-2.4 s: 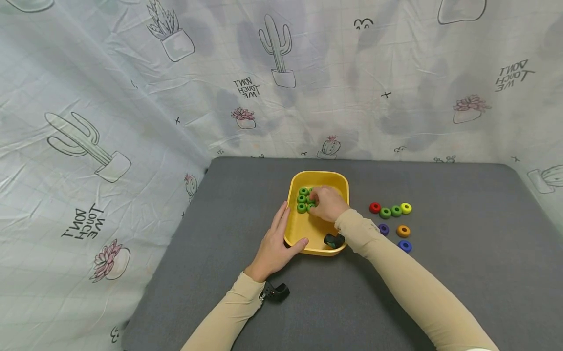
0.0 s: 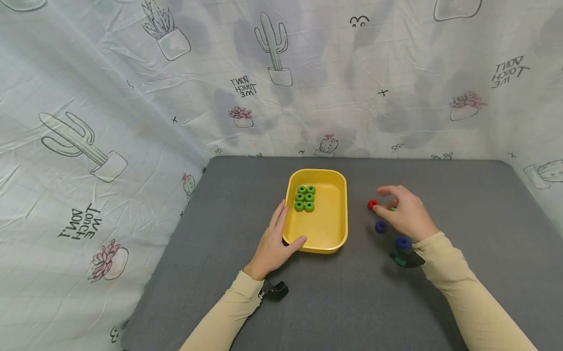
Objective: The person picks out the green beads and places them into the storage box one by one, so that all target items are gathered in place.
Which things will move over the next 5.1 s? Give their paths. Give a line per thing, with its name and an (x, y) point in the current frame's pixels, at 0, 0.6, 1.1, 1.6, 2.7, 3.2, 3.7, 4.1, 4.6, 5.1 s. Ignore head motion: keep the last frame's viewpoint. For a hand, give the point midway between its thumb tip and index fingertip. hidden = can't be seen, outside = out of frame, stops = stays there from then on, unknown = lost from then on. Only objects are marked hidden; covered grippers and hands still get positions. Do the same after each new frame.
green ring bead: (383, 210) (383, 210) (384, 209) (383, 211) (382, 205) (372, 204) (359, 204) (337, 200) (315, 199) (304, 204)
right hand: (374, 201) (379, 209) (377, 211) (375, 214) (377, 206) (368, 206) (355, 206) (332, 202) (310, 201) (300, 206)

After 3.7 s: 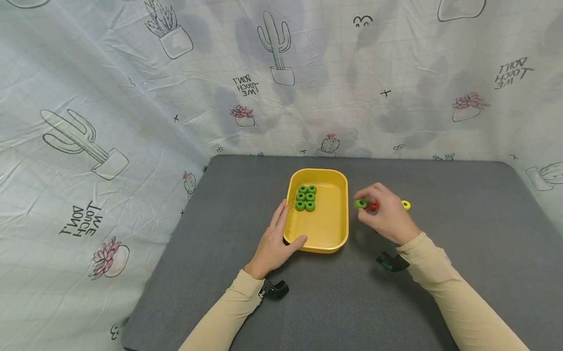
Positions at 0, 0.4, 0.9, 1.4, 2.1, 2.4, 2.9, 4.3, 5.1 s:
green ring bead: (361, 204) (339, 199) (316, 198) (305, 203) (300, 206) (299, 211) stops
right hand: (357, 206) (333, 202) (311, 201) (302, 206) (296, 209) (295, 214) (295, 214) (321, 195) (357, 195)

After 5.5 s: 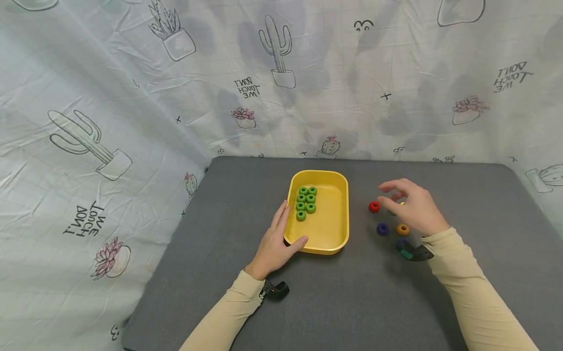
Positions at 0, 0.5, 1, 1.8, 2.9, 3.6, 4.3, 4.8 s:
green ring bead: (394, 208) (394, 208) (394, 208) (396, 211) (388, 207) (365, 204) (331, 203) (318, 205)
right hand: (377, 195) (391, 201) (389, 208) (388, 213) (383, 209) (361, 207) (327, 207) (313, 209)

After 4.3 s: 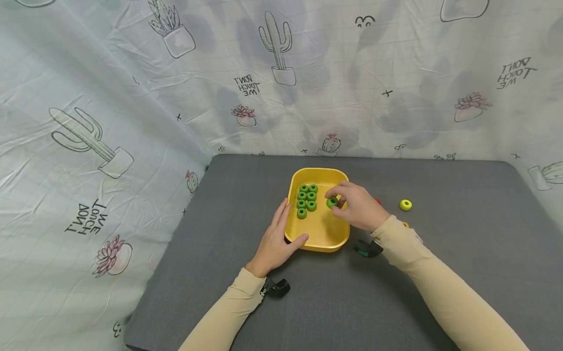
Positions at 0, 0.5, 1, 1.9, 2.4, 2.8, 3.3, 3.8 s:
green ring bead: (332, 202) (318, 204) (311, 209) (310, 215) stops
right hand: (327, 206) (313, 207) (306, 213) (310, 218) (308, 215) (307, 213) (313, 206) (337, 187)

